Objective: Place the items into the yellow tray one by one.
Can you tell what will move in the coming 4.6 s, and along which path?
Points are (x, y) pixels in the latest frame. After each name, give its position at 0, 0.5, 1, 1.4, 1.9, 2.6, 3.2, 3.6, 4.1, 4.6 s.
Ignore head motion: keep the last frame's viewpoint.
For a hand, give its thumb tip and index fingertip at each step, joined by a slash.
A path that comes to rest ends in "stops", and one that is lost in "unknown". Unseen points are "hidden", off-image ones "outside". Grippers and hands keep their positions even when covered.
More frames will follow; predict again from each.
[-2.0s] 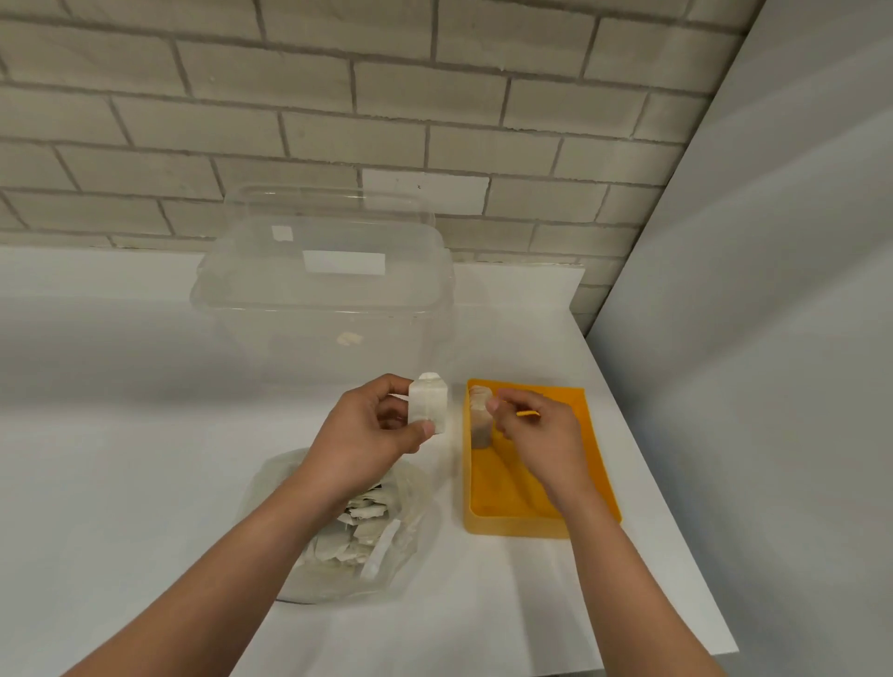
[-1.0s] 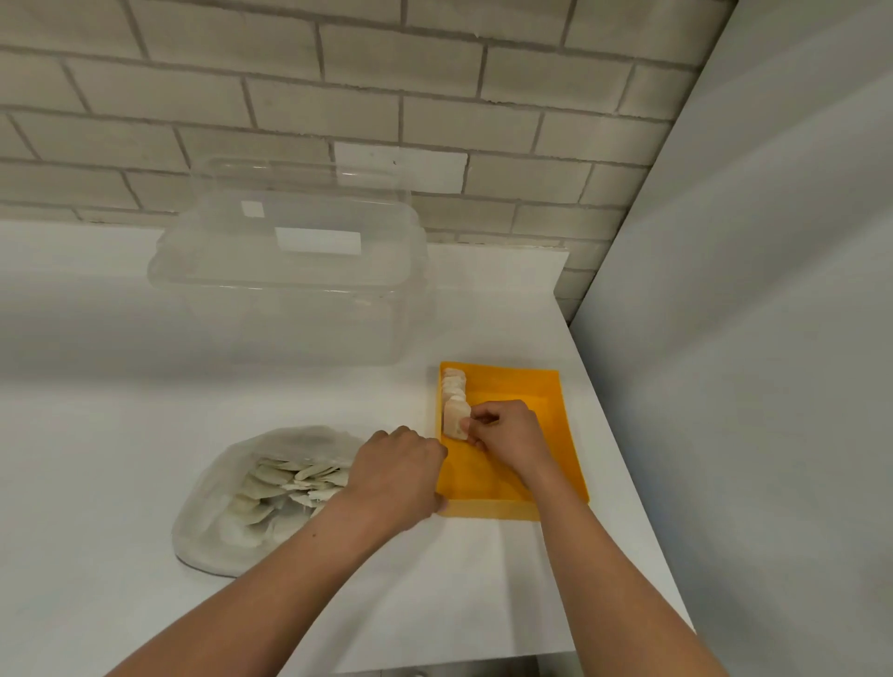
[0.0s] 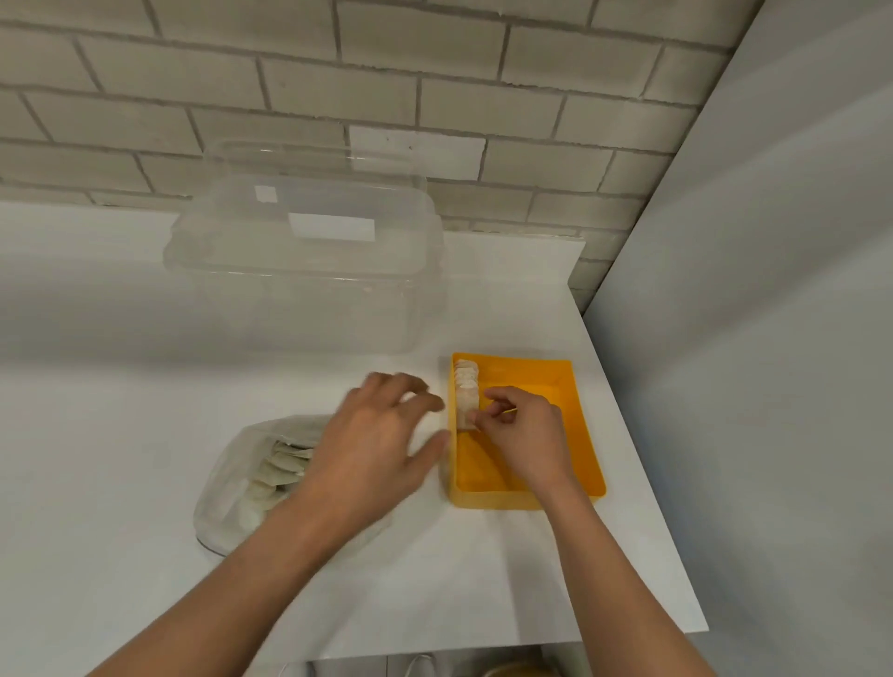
clear plastic bag of tea bags: (279, 482) (292, 483) (319, 473) (321, 479) (320, 474) (337, 491) stops
bunch of white tea bags: hidden hidden hidden hidden hidden (310, 447) (268, 410) (270, 436) (255, 419) (239, 403)
left hand: (450, 431)/(441, 410) (256, 501)/(264, 451) (276, 481)/(315, 412) (266, 485)/(300, 411) (252, 471)/(286, 405) (257, 416)/(271, 375) (222, 355)/(292, 380) (265, 436)/(302, 413) (253, 408)/(279, 407) (223, 375)/(271, 373)
right hand: (473, 414)/(482, 397) (324, 493)/(336, 502) (355, 482)/(360, 463) (288, 479)/(320, 438) (292, 462)/(302, 445) (326, 449)/(333, 430) (300, 416)/(299, 406) (280, 424)/(273, 416) (273, 379)/(277, 365) (243, 404)/(260, 378)

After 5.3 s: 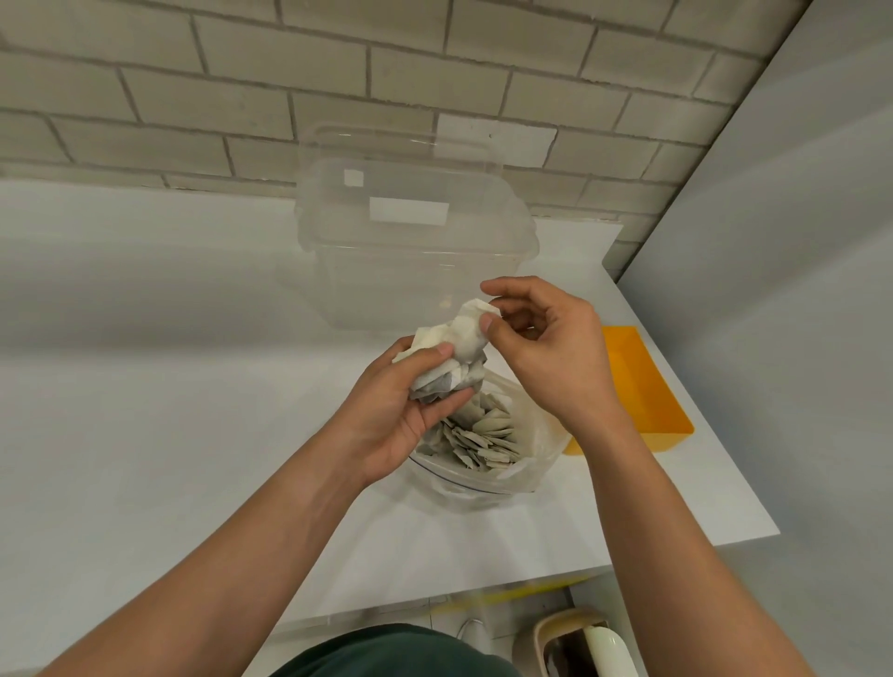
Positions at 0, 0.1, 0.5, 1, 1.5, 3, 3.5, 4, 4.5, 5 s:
bunch of white tea bags: (444, 360) (444, 360) (453, 356) (485, 337) (490, 322) (530, 337) (528, 330) (520, 323) stops
white tea bag: (473, 321) (471, 325) (479, 328) (574, 283) (565, 371) hidden hidden (577, 371) hidden hidden
white tea bag: hidden hidden hidden hidden hidden (539, 325) (562, 312) (597, 340) (562, 381) (561, 385)
left hand: (452, 347)/(455, 341) (455, 344)/(460, 339) (475, 357)/(463, 339) (504, 343)/(480, 321) (506, 324)/(490, 309) (531, 336)/(532, 319) (534, 333)/(531, 311) (533, 329)/(520, 309) (524, 321)/(510, 309) (528, 322)/(515, 309)
right hand: (486, 319)/(482, 286) (486, 319)/(483, 286) (496, 316)/(496, 320) (584, 298)/(583, 299) (571, 379)/(570, 375) (553, 311)/(547, 305) (565, 321)/(567, 316) (596, 345)/(603, 343) (560, 391)/(566, 382) (556, 403)/(564, 394)

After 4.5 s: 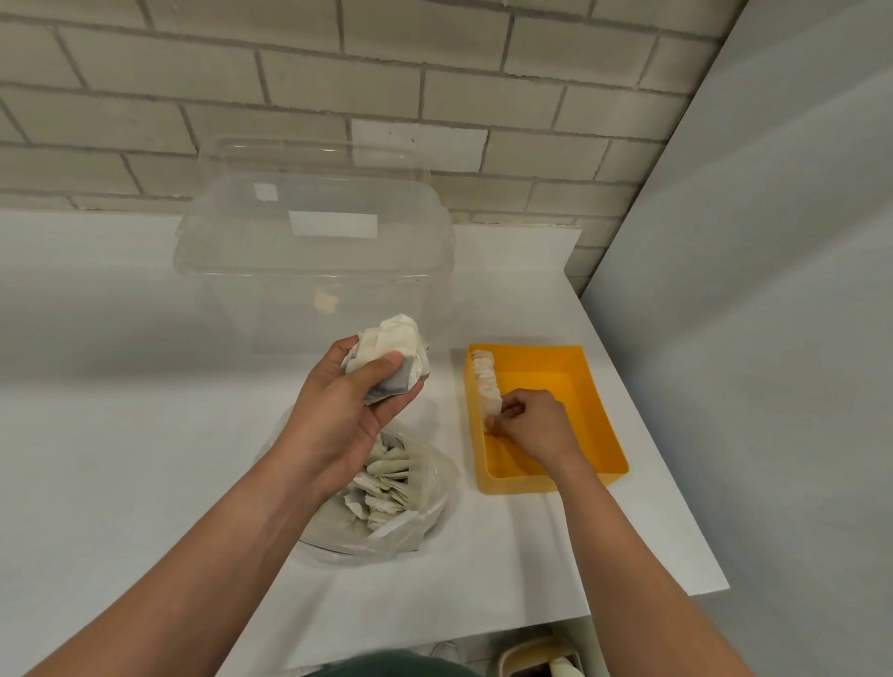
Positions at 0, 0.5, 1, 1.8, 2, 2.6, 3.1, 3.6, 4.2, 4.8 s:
bunch of white tea bags: (389, 357) (387, 359) (400, 360) (410, 365) (411, 368) (404, 363) (396, 360) (401, 358) (405, 375) (407, 358)
white tea bag: hidden hidden hidden (444, 355) (459, 357) (498, 415) (492, 421) (489, 432) stops
left hand: (399, 357)/(393, 341) (401, 360)/(392, 343) (421, 364)/(402, 341) (421, 372)/(411, 346) (413, 376)/(416, 348) (409, 369)/(402, 344) (403, 365)/(395, 342) (412, 361)/(398, 344) (407, 384)/(410, 362) (424, 381)/(412, 344)
right hand: (485, 422)/(494, 410) (483, 434)/(495, 423) (430, 347)/(432, 343) (442, 357)/(441, 349) (465, 350)/(462, 347) (505, 410)/(501, 407) (482, 434)/(507, 409) (478, 353)/(478, 363) (448, 358)/(449, 348) (439, 365)/(437, 352)

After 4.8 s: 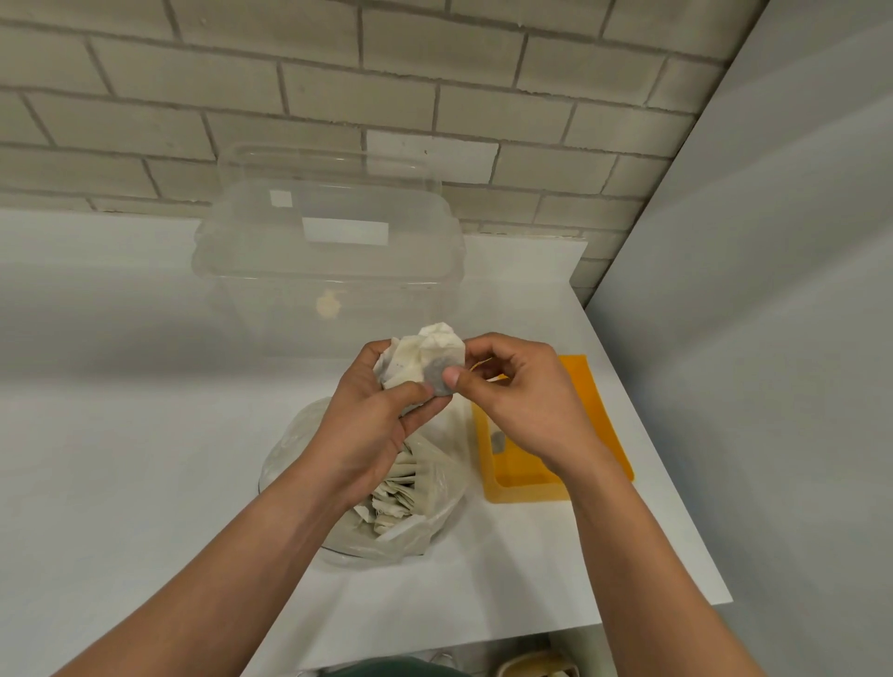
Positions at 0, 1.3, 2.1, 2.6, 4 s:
white tea bag: (444, 371) (501, 438) (502, 450) (502, 450) hidden
white tea bag: hidden hidden hidden (439, 388) (518, 443)
left hand: (435, 386)/(424, 350) (414, 374)/(406, 349) (429, 377)/(417, 353) (421, 377)/(419, 359) (419, 367)/(416, 359)
right hand: (450, 370)/(448, 358) (492, 458)/(502, 449) (453, 380)/(454, 375) (456, 370)/(458, 365) (524, 423)/(519, 422)

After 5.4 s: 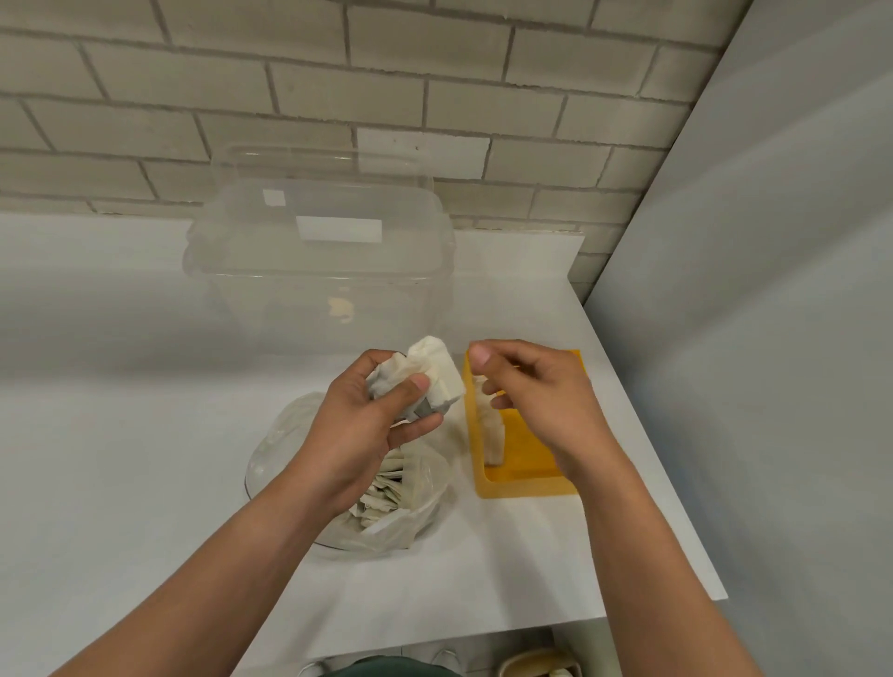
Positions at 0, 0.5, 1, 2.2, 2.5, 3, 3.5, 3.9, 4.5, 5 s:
bunch of white tea bags: (417, 378) (394, 372) (395, 368) (412, 384) (409, 387) (407, 376) (396, 363) (408, 368) (408, 371) (402, 376)
white tea bag: (438, 368) (462, 357) (500, 456) (489, 452) (489, 452) (489, 452) (489, 452) hidden hidden hidden
white tea bag: hidden hidden hidden hidden (441, 396) (451, 392) (452, 386) (477, 386) (503, 444) (495, 458)
left hand: (422, 379)/(417, 370) (399, 365)/(397, 352) (402, 361)/(402, 350) (421, 378)/(421, 366) (421, 382)/(421, 371) (421, 371)/(419, 357) (404, 353)/(402, 345) (415, 358)/(414, 349) (415, 361)/(415, 353) (409, 366)/(408, 358)
right hand: (475, 353)/(468, 347) (477, 362)/(476, 357) (510, 458)/(510, 451) (458, 366)/(454, 352) (454, 380)/(455, 378) (466, 398)/(450, 380) (465, 405)/(465, 396) (475, 404)/(472, 383) (506, 467)/(510, 456) (491, 482)/(509, 462)

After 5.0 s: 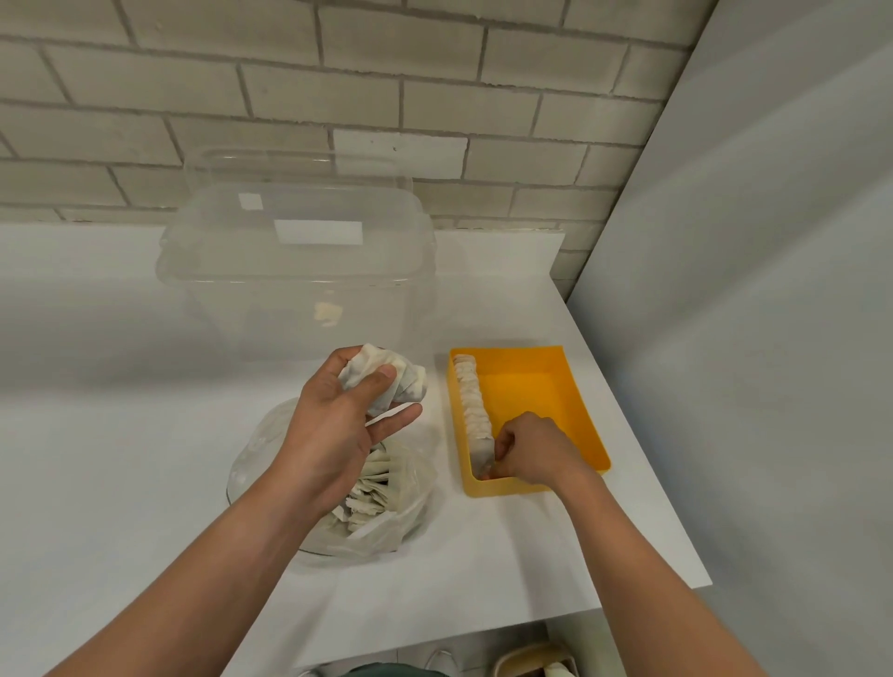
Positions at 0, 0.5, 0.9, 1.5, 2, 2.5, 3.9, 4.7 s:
bunch of white tea bags: (384, 378) (401, 394) (412, 408) (402, 406) (409, 385) (418, 392) (408, 389) (425, 413)
white tea bag: hidden hidden hidden hidden (448, 370) (458, 396) (482, 460) (483, 465)
left hand: (391, 368)/(390, 361) (404, 389)/(404, 371) (434, 402)/(425, 385) (418, 420)/(415, 391) (451, 408)/(439, 375) (446, 414)/(441, 386) (420, 407)/(420, 374) (435, 426)/(440, 388)
right hand: (478, 481)/(495, 461) (472, 471)/(498, 454) (430, 392)/(430, 369) (437, 393)/(423, 349) (460, 377)/(462, 370) (462, 371)/(461, 369) (475, 474)/(496, 453) (434, 393)/(433, 384)

